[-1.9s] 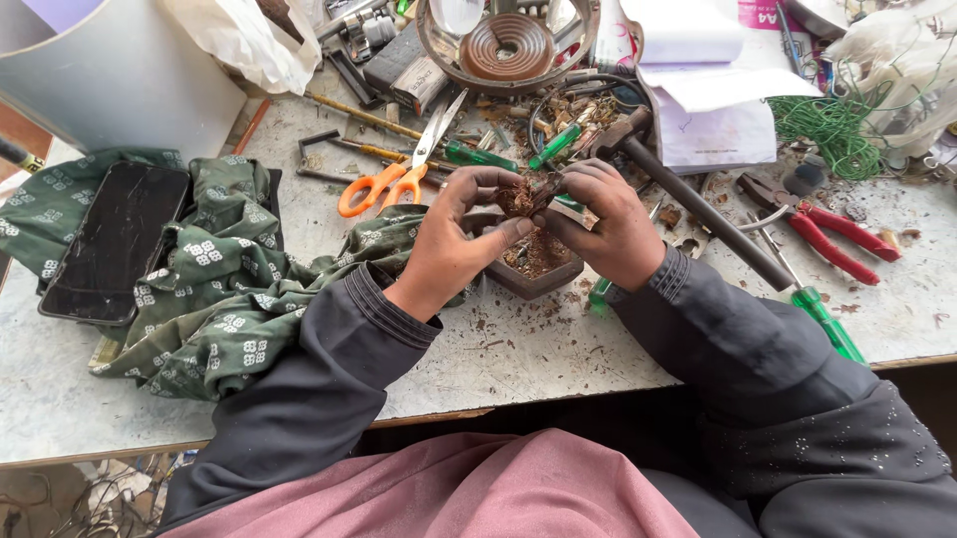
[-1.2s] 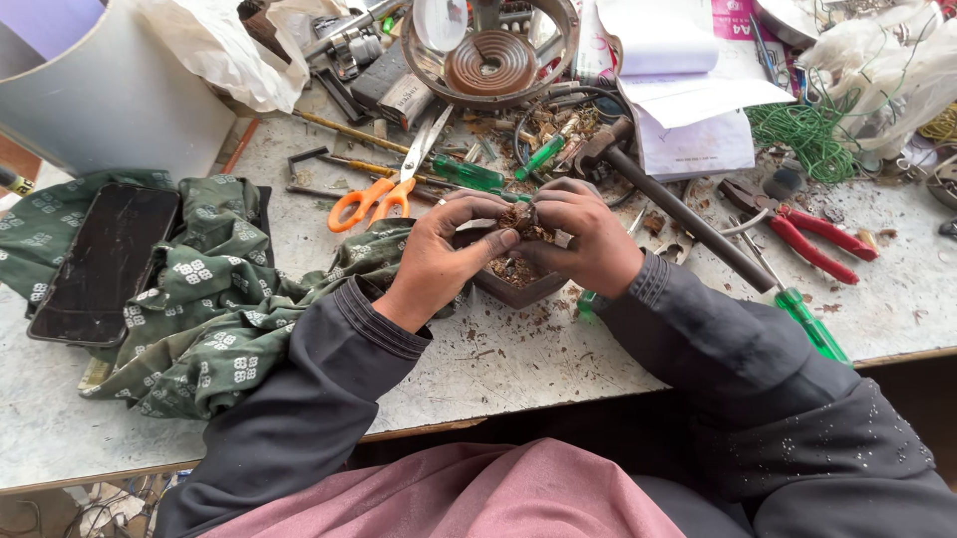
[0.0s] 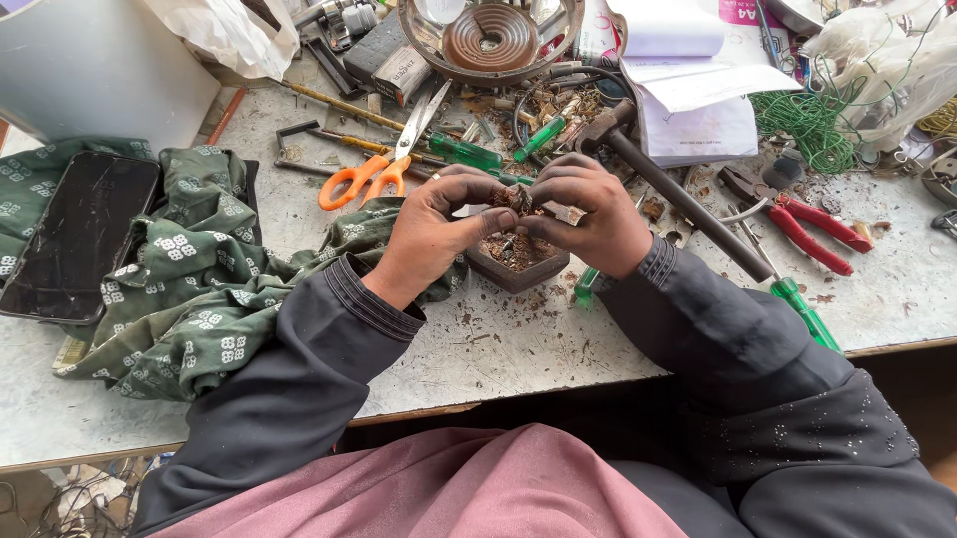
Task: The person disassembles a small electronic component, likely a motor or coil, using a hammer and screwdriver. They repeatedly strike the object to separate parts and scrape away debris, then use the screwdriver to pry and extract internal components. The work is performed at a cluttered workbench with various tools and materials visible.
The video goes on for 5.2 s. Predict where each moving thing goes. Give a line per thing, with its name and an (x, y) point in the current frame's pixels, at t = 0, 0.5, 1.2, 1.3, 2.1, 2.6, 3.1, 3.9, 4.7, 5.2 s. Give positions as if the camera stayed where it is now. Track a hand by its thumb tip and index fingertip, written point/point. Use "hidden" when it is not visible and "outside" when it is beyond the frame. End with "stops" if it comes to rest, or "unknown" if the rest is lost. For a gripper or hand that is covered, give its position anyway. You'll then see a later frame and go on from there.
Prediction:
small burnt copper coil component: (516, 202) (522, 209) (515, 195) (511, 191) (523, 199) (517, 200) (520, 186) (513, 188) (533, 215) (542, 226)
hammer with dark metal handle: (665, 184) (665, 184) (665, 184) (665, 184) (665, 184) (665, 184) (665, 184) (665, 184) (665, 184) (660, 157)
left hand: (510, 224)/(512, 200) (503, 217)/(516, 202) (510, 221)/(502, 185) (506, 216)/(500, 181) (506, 218)/(510, 192) (505, 220)/(508, 185) (508, 218)/(510, 189) (494, 200)/(498, 182) (518, 224)/(506, 199) (505, 201)/(511, 173)
right hand: (525, 230)/(529, 202) (535, 231)/(531, 208) (533, 212)/(529, 191) (532, 215)/(526, 187) (537, 219)/(533, 197) (537, 213)/(529, 201) (547, 186)/(538, 169) (533, 211)/(526, 171) (550, 190)/(552, 139) (655, 167)/(675, 130)

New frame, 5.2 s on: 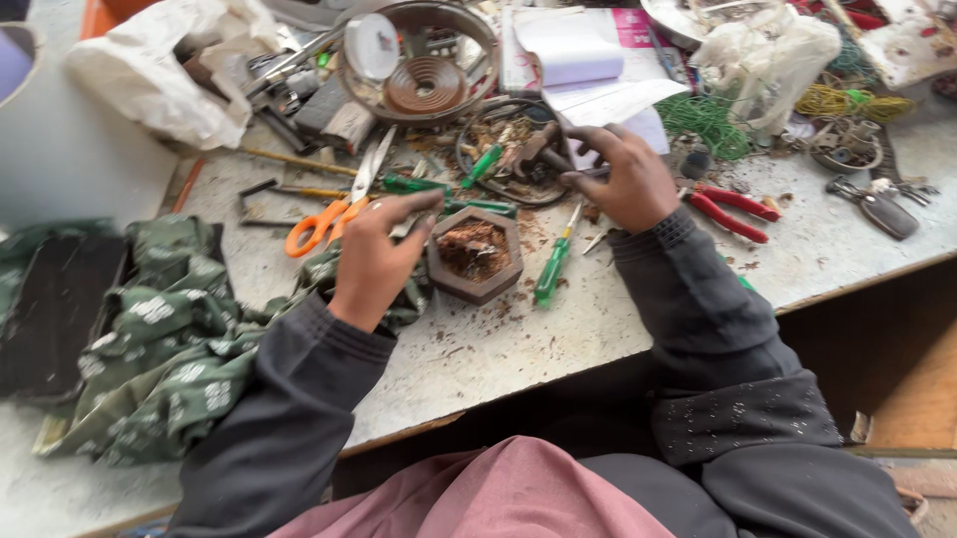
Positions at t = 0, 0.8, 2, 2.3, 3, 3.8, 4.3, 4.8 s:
hammer with dark metal handle: (568, 164) (555, 203) (514, 233) (520, 240) (523, 233) (534, 190) (543, 173) (544, 174)
left hand: (435, 222)/(437, 196) (443, 252)/(444, 228) (433, 251)/(435, 239) (432, 249)/(434, 236) (425, 249)/(436, 234) (441, 256)/(436, 241) (452, 259)/(445, 213) (452, 262)/(440, 225)
right hand: (565, 174)/(575, 140) (562, 220)/(551, 168) (537, 256)/(503, 222) (541, 265)/(524, 241) (543, 255)/(513, 220) (541, 212)/(530, 180) (565, 181)/(555, 165) (543, 289)/(562, 264)

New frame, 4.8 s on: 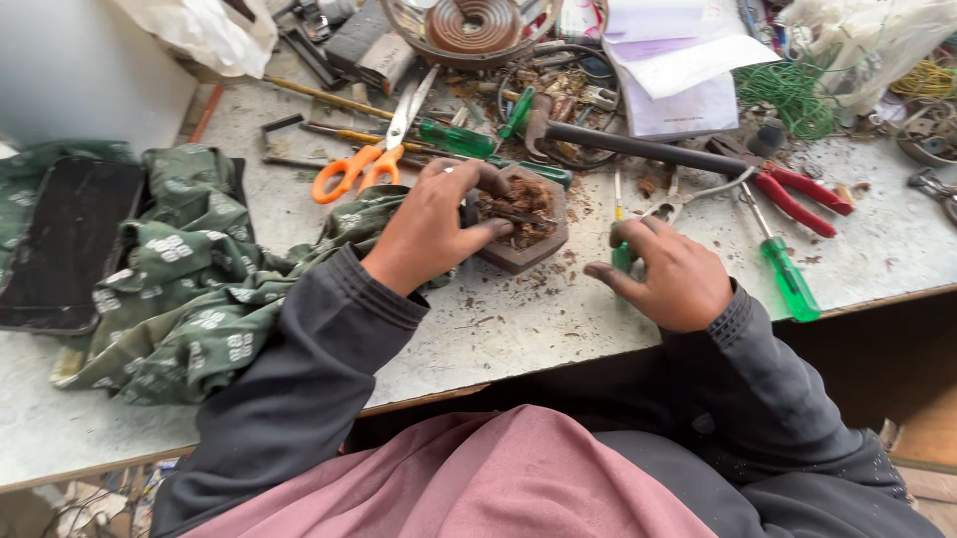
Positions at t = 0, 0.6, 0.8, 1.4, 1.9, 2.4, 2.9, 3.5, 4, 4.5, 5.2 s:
small burnt copper coil component: (511, 208) (469, 159) (455, 166) (465, 172) (492, 197) (501, 207) (515, 211) (524, 208) (527, 198) (530, 199) (458, 165)
small green screwdriver with yellow collar: (621, 239) (628, 223) (563, 207) (547, 135) (549, 177) (543, 182) (552, 175) (569, 182) (569, 174) (574, 171) (580, 182)
left hand: (506, 230)/(499, 189) (476, 187)/(479, 146) (451, 156)/(461, 142) (471, 181)/(483, 159) (476, 179)/(478, 157) (496, 207)/(478, 139) (502, 239)/(508, 199) (502, 234)/(519, 195) (514, 230)/(532, 179) (509, 225)/(523, 203) (468, 179)/(457, 137)
right hand: (596, 270)/(620, 246) (632, 242)/(621, 189) (578, 226)/(563, 176) (555, 180)/(555, 143) (524, 225)/(528, 196) (530, 228)/(523, 171) (532, 231)/(537, 177) (541, 214)/(531, 194) (544, 203)/(532, 184) (543, 200)/(532, 187) (538, 207)/(538, 177)

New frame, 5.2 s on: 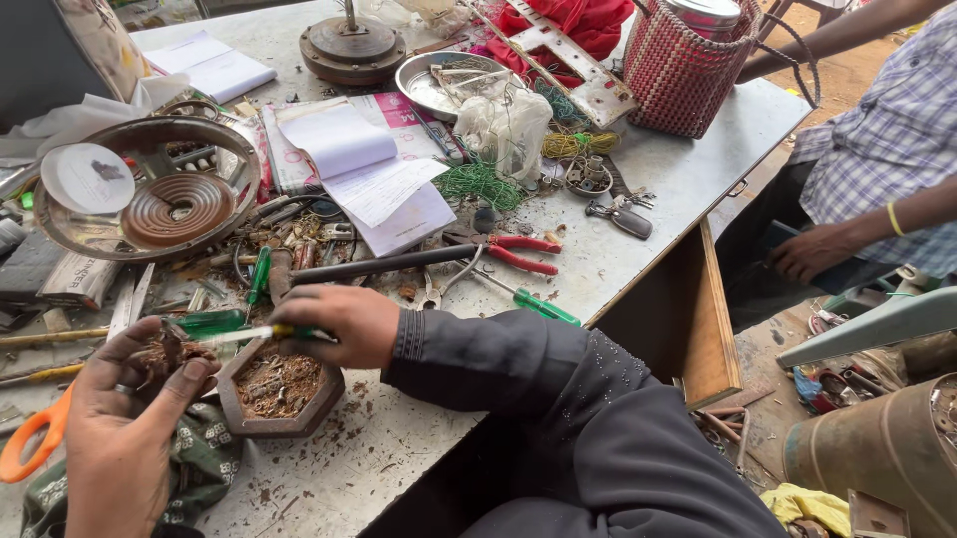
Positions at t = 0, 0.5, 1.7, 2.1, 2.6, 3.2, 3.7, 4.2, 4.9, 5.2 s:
small burnt copper coil component: (169, 359) (157, 359) (172, 355) (170, 361) (172, 365) (148, 363) (137, 362) (131, 364) (132, 360) (142, 359)
small green screwdriver with yellow collar: (284, 330) (290, 367) (286, 418) (291, 404) (299, 365) (288, 330) (287, 343) (291, 307) (278, 344) (294, 342)
left hand: (188, 368)/(156, 332) (176, 365)/(155, 328) (184, 368)/(162, 337) (183, 371)/(162, 340) (187, 370)/(170, 338) (182, 371)/(163, 336) (170, 367)/(142, 326) (174, 367)/(143, 328) (169, 367)/(137, 328) (177, 367)/(147, 329)
right hand: (287, 354)/(274, 326) (294, 404)/(258, 357) (301, 457)/(235, 407) (313, 442)/(235, 386) (306, 412)/(248, 348) (290, 351)/(264, 319) (277, 365)/(229, 340) (266, 338)/(238, 315) (271, 363)/(221, 346) (271, 365)/(221, 361)

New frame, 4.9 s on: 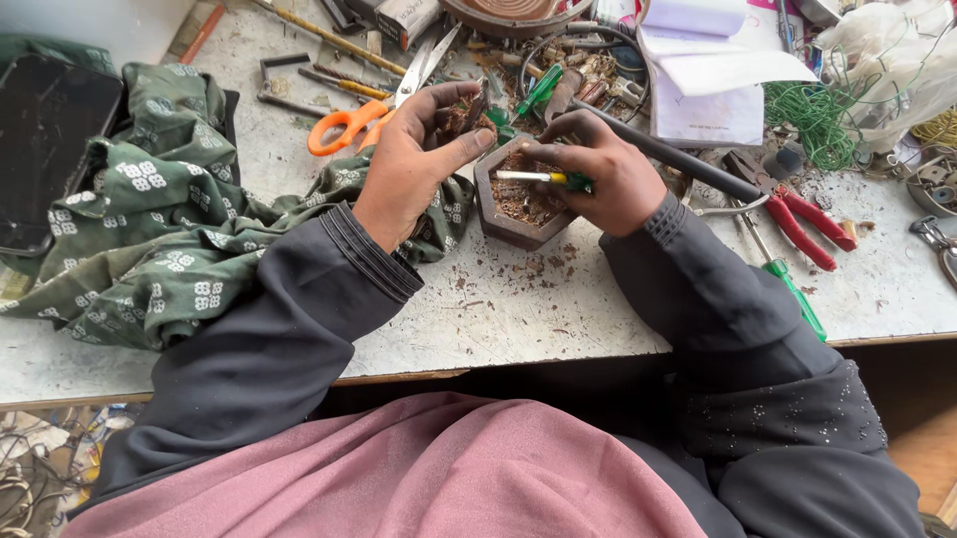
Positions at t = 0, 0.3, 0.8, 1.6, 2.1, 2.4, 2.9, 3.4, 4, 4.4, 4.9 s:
small burnt copper coil component: (462, 115) (468, 119) (474, 125) (488, 136) (451, 100) (523, 168) (596, 110) (592, 108) (588, 112) (586, 114) (583, 118)
small green screwdriver with yellow collar: (561, 178) (588, 186) (565, 204) (583, 173) (602, 160) (590, 192) (673, 128) (670, 127) (668, 131) stops
left hand: (484, 139)/(478, 89) (488, 144)/(483, 95) (492, 147)/(485, 99) (509, 166)/(509, 116) (481, 129)/(470, 64) (527, 209)/(543, 102) (463, 154)/(453, 132) (460, 133)/(447, 124) (471, 142)/(456, 135) (459, 109)/(451, 105) (440, 93)/(436, 61)
right hand: (541, 191)/(522, 148) (553, 193)/(527, 161) (555, 208)/(522, 173) (574, 180)/(546, 139) (562, 163)/(560, 113) (550, 192)/(548, 146) (616, 120)/(629, 88) (614, 120)/(627, 89) (612, 124)/(624, 92) (609, 128)/(619, 95) (606, 129)/(615, 95)

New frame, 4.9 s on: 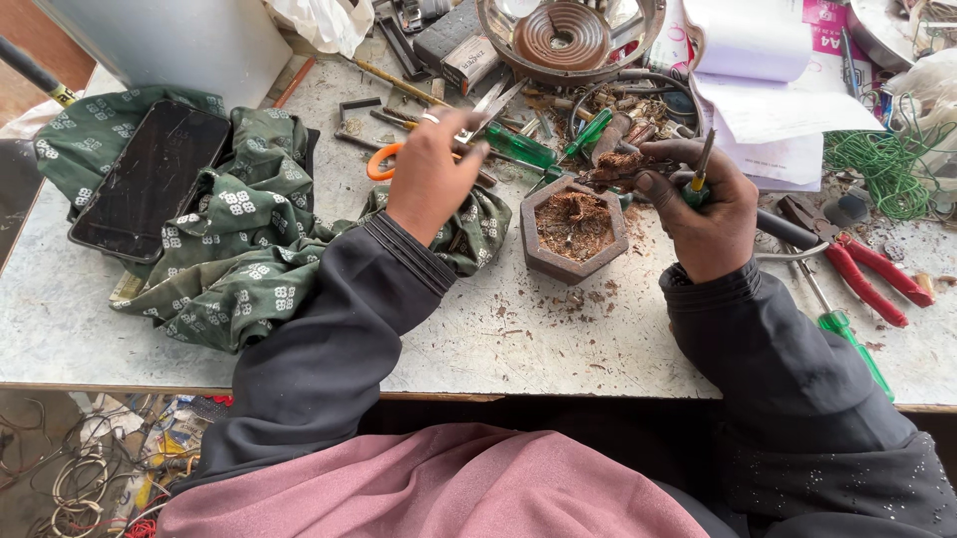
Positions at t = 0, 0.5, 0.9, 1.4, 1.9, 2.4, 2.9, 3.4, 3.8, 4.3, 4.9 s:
left hand: (488, 144)/(486, 116) (510, 176)/(508, 163) (482, 106)/(477, 95) (491, 167)/(479, 160) (473, 172)/(473, 169) (485, 184)/(472, 169) (492, 171)/(484, 165) (491, 146)/(482, 141) (475, 118)/(466, 111) (559, 202)/(565, 189) (526, 200)/(527, 182)

